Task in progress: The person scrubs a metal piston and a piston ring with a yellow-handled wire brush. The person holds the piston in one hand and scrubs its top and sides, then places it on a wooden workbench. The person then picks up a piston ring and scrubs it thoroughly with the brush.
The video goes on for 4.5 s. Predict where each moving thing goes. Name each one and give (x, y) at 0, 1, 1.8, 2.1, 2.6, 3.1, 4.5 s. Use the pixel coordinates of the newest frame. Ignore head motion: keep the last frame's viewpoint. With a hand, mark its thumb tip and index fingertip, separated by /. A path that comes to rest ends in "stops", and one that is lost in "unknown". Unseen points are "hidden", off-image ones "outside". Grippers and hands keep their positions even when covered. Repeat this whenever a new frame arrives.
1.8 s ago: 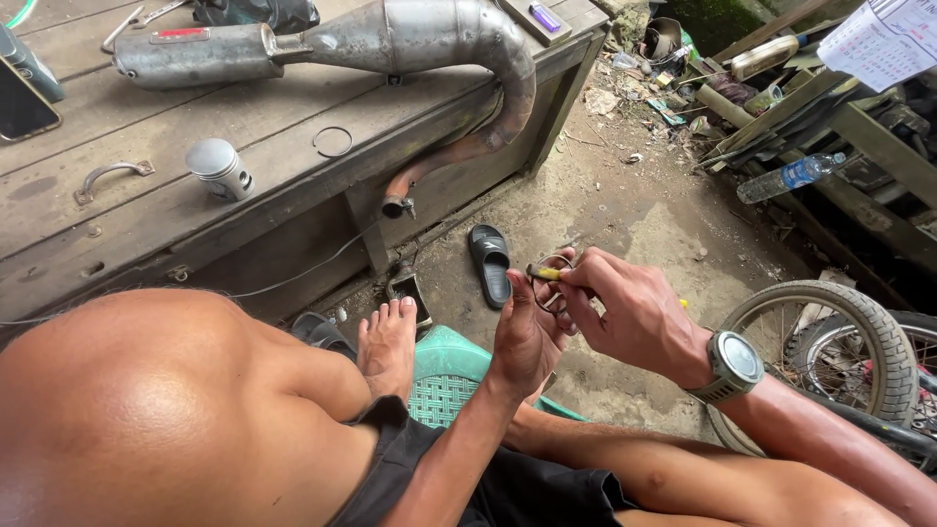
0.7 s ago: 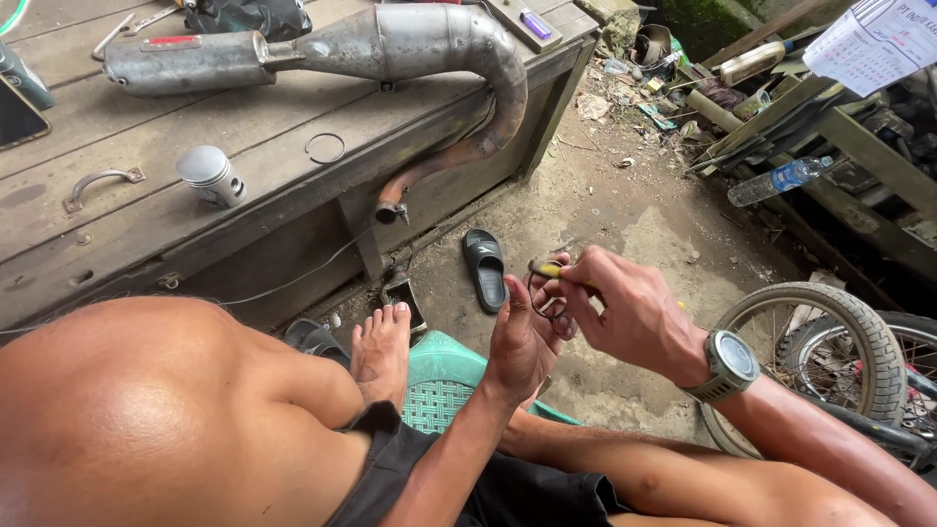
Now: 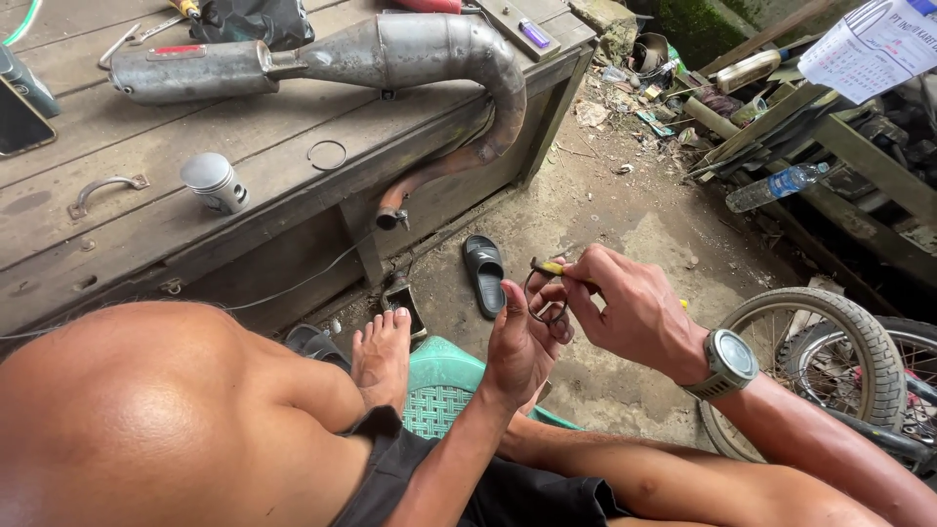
left hand: (501, 277)/(555, 260) (499, 276)/(554, 265) (503, 277)/(555, 264) (504, 275)/(557, 262) (506, 280)/(556, 265) (505, 281)/(554, 270) (522, 281)/(564, 264)

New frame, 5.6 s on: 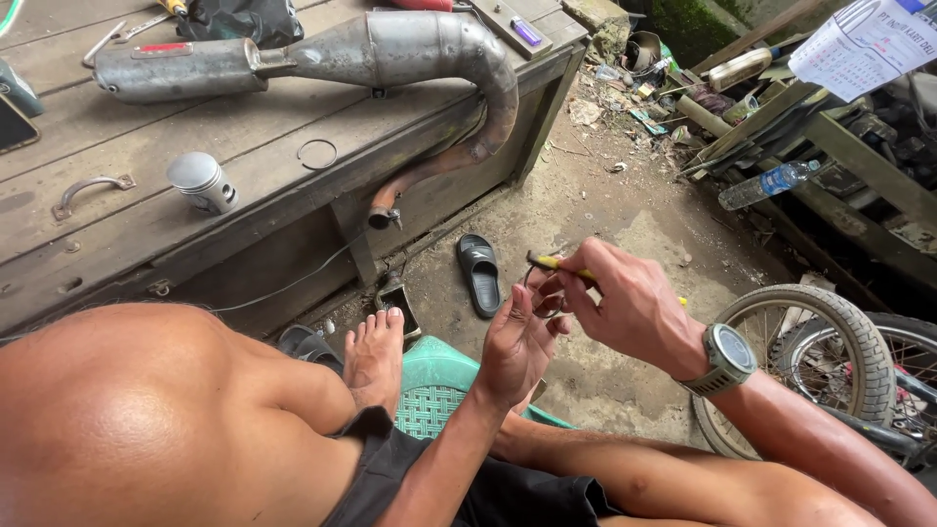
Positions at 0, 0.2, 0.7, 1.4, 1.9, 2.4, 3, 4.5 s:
left hand: (516, 283)/(558, 263) (517, 281)/(553, 259) (518, 283)/(547, 248) stops

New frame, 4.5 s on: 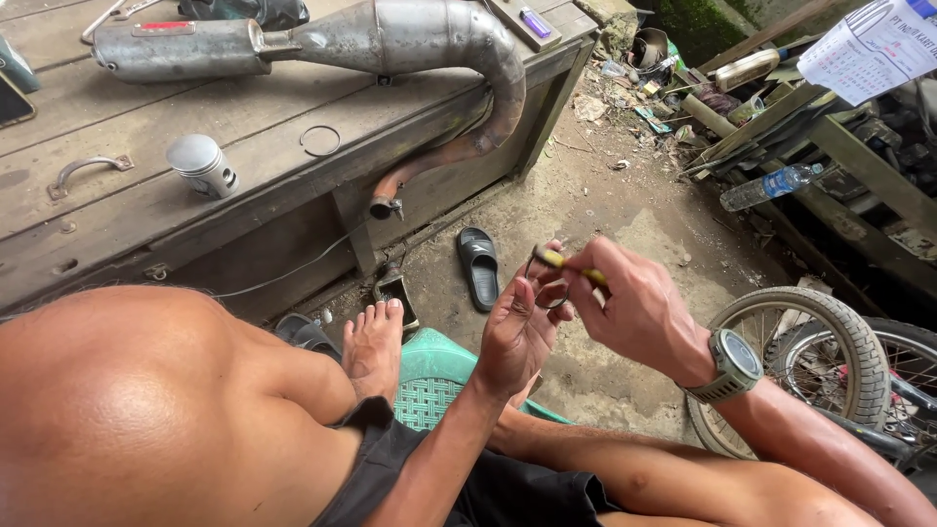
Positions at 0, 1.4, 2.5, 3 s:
right hand: (569, 283)/(572, 277) (573, 282)/(578, 276) (576, 271)/(579, 257) (567, 283)/(573, 275)

